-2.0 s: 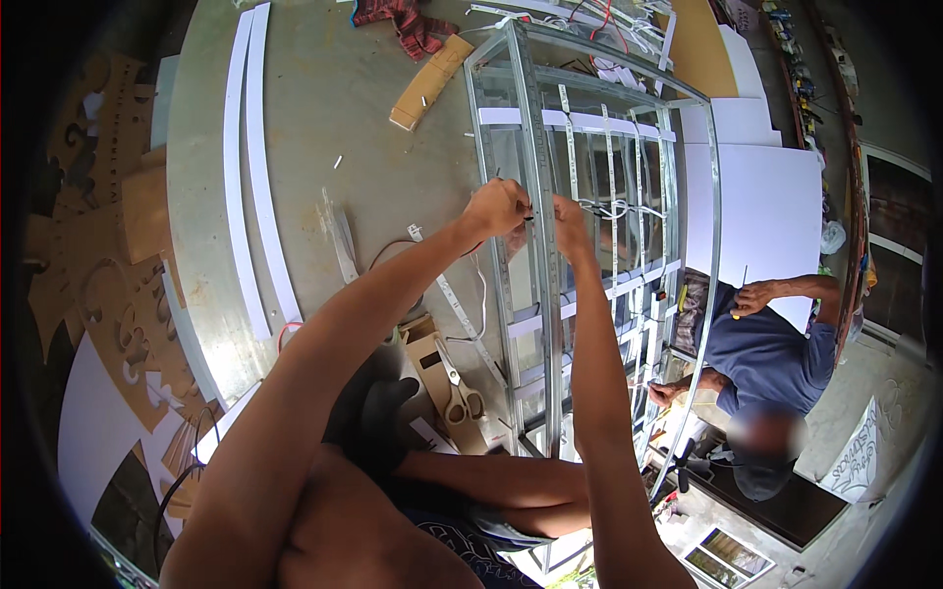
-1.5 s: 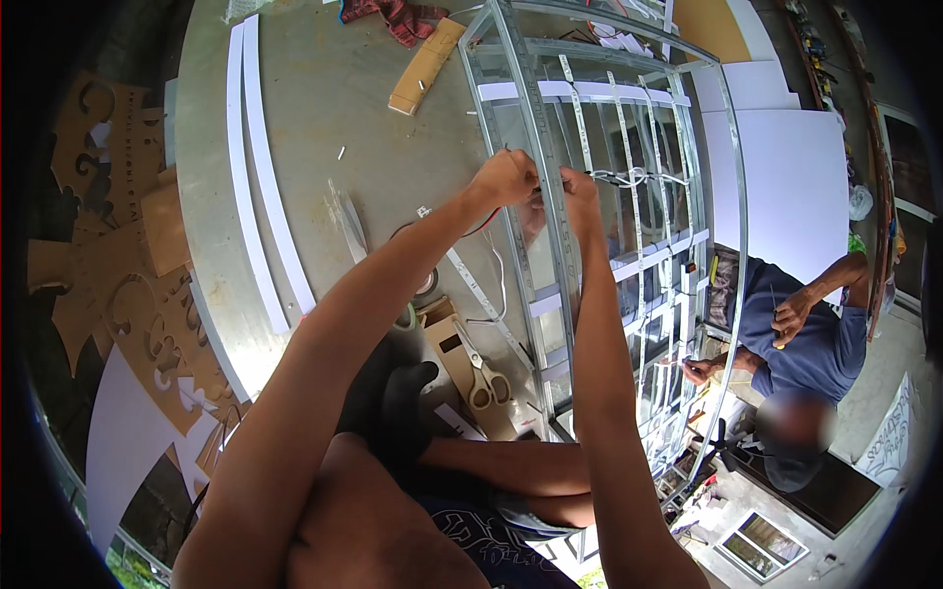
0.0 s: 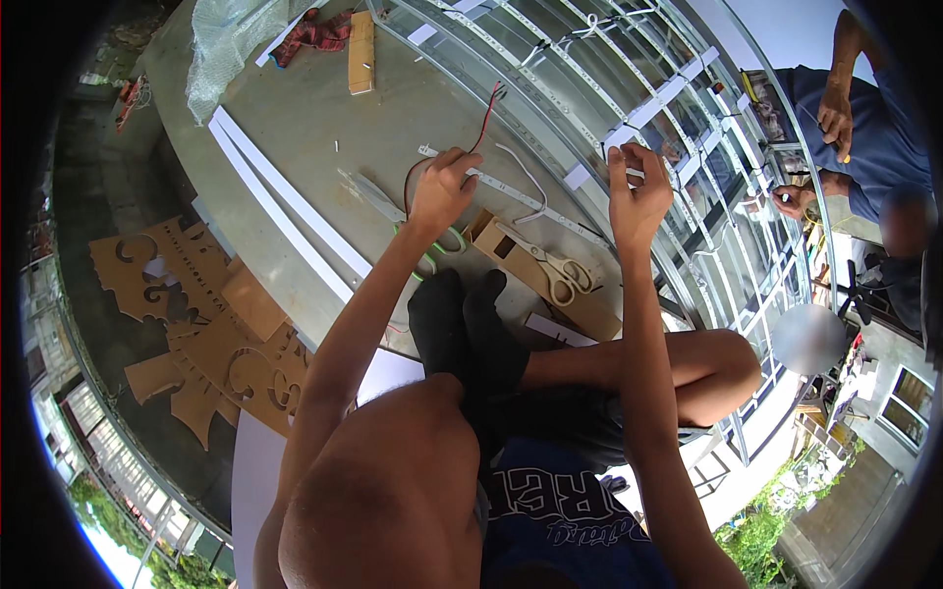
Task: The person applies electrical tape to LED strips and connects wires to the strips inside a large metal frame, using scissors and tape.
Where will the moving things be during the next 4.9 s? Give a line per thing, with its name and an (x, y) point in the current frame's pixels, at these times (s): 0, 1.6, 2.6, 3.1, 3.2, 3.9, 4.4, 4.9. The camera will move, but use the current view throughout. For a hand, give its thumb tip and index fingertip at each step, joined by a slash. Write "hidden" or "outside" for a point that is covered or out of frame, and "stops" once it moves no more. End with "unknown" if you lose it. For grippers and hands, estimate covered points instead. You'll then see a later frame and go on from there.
red and black wire: (411, 174) (411, 174) (444, 173) (487, 192) (487, 192) (599, 217) (705, 221) (704, 230)
short LED strip with white leads: (508, 191) (325, 170) (333, 171) stops
left hand: (474, 176)/(483, 159) (316, 136)/(325, 120) (431, 218)/(430, 222) (602, 185)/(602, 187) (607, 191)/(606, 190) (577, 223)/(582, 200) (686, 192)/(687, 153) (721, 215)/(718, 218)
right hand: (614, 151)/(623, 148) (600, 159)/(606, 160) (645, 202)/(641, 192) (615, 182)/(628, 157) (614, 182)/(625, 158) (646, 182)/(646, 178) (752, 193)/(750, 187) (742, 224)/(739, 209)

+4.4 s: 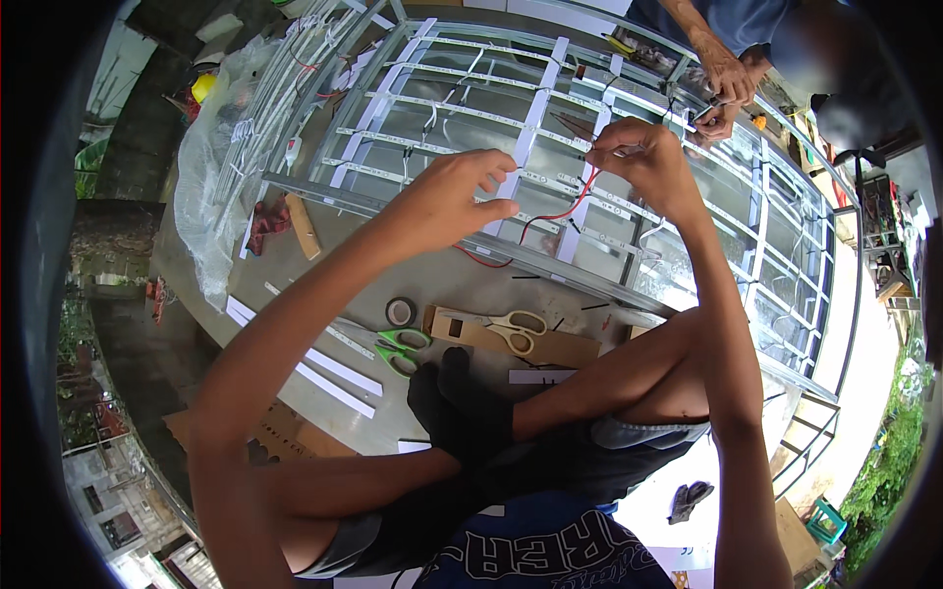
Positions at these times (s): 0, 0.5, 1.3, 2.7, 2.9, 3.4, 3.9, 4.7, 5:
red and black wire: (525, 230) (496, 253) (564, 219) hidden hidden hidden hidden (553, 216) (524, 170)
left hand: (511, 214)/(504, 179) (589, 199)/(592, 202) (576, 228)/(573, 216) (538, 212)/(532, 202) (529, 192)/(523, 184) (488, 196)/(476, 173) (519, 189)/(506, 187) (555, 210)/(558, 202) (562, 178)/(563, 175)
right hand: (598, 158)/(596, 153) (608, 193)/(605, 179) (612, 224)/(615, 220) (589, 199)/(576, 217) (601, 190)/(593, 216) (572, 240)/(576, 217) (573, 205)/(565, 219) (606, 194)/(603, 221) (612, 199)/(624, 181)

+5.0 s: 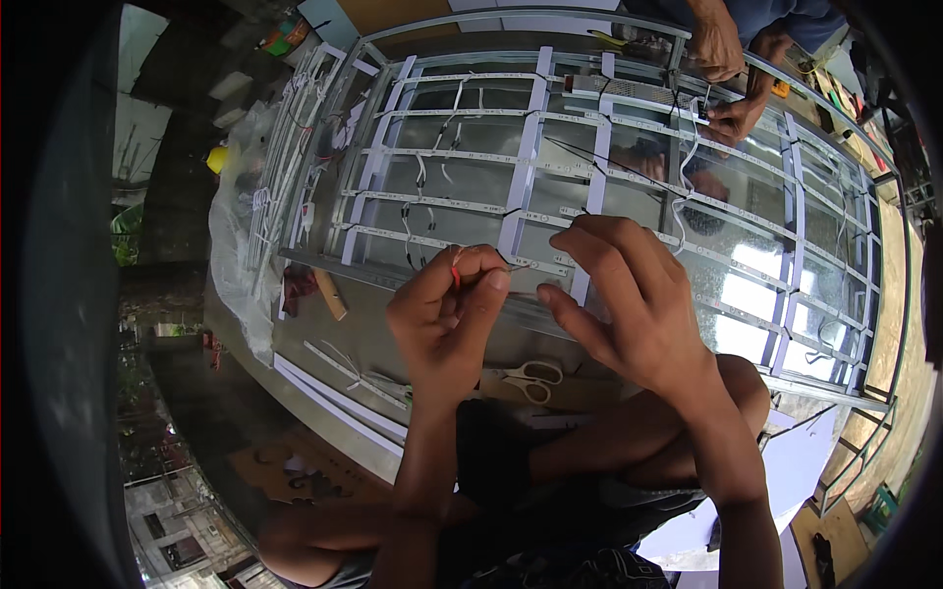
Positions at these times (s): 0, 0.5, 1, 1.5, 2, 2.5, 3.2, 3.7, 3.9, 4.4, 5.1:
red and black wire: (455, 272) (487, 293) (498, 270) (528, 269) (552, 278) (547, 276) (549, 274) (551, 278) (559, 276) stops
left hand: (498, 274)/(499, 269) (526, 291)/(524, 280) (586, 260)/(602, 243) (649, 283)/(650, 269) (645, 272)/(644, 266) (646, 270)/(648, 274) (673, 278)/(675, 273) (678, 272)/(679, 269) (681, 268)/(682, 272) (684, 274)/(682, 277) (685, 278)/(681, 272)
right hand: (558, 289)/(572, 264) (566, 299)/(565, 298) (678, 228)/(683, 229) (679, 306)/(664, 281) (689, 288)/(684, 273) (691, 288)/(687, 278) (690, 279)/(693, 270) (691, 279)/(698, 272) (688, 263)/(686, 255) (690, 265)/(684, 261) (695, 267)/(692, 266)

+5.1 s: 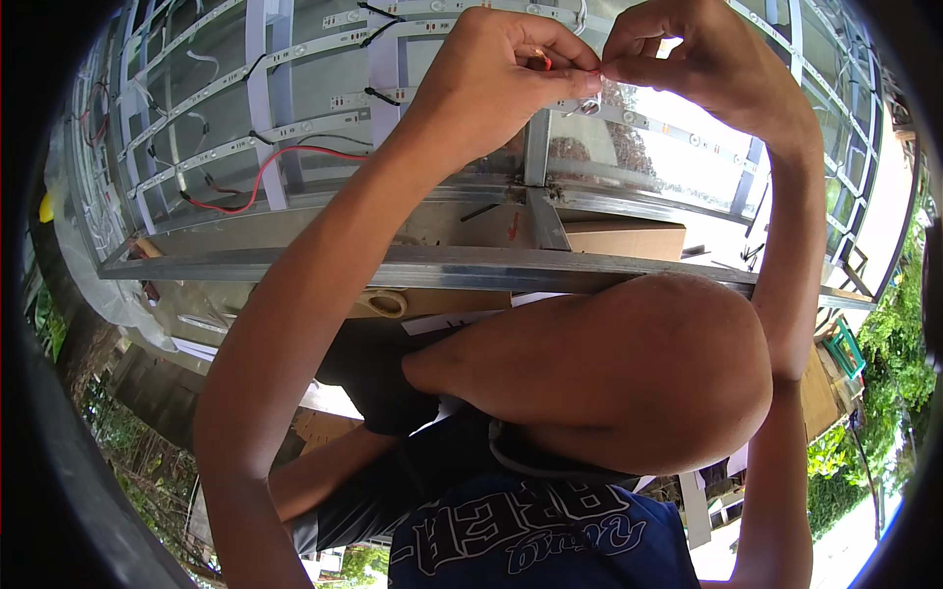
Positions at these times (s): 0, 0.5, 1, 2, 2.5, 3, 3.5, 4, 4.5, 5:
red and black wire: (327, 150) (327, 153) (329, 154) (323, 154) (323, 154) (449, 186) (491, 148) (452, 180) (455, 179) (459, 169)
left hand: (598, 87)/(589, 74) (596, 93)/(592, 88) (600, 85)/(592, 80) (586, 75)/(582, 68) (584, 71)/(582, 65) (585, 87)/(585, 86) (592, 73)/(591, 71) (581, 67)/(594, 78) (597, 76)/(613, 90) (592, 79)/(599, 86)
right hand: (621, 68)/(611, 65) (621, 66)/(609, 61) (613, 57)/(621, 71) (609, 49)/(581, 21) (618, 75)/(600, 49) (578, 98)/(565, 73) (607, 60)/(591, 52) (610, 56)/(590, 52) (615, 69)/(610, 71) (616, 51)/(633, 72)

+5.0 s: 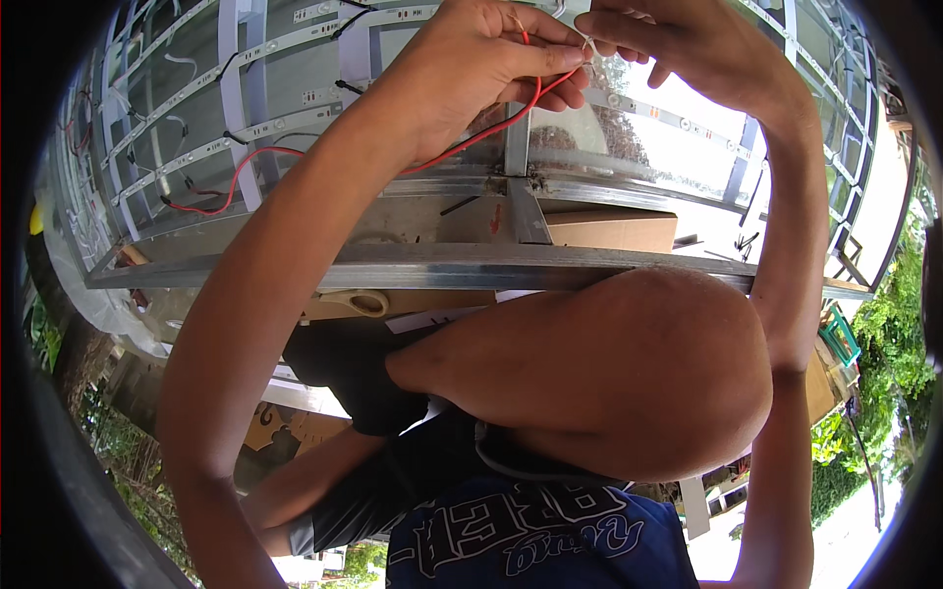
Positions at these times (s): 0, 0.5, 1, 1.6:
red and black wire: (435, 161) (429, 158) (434, 157) (451, 145)
left hand: (575, 61)/(582, 68) (564, 48)/(576, 53) (556, 28)/(568, 37) (546, 42)/(560, 52)
right hand: (599, 30)/(619, 53) (588, 19)/(589, 26) (574, 15)/(579, 24) (591, 57)/(586, 50)

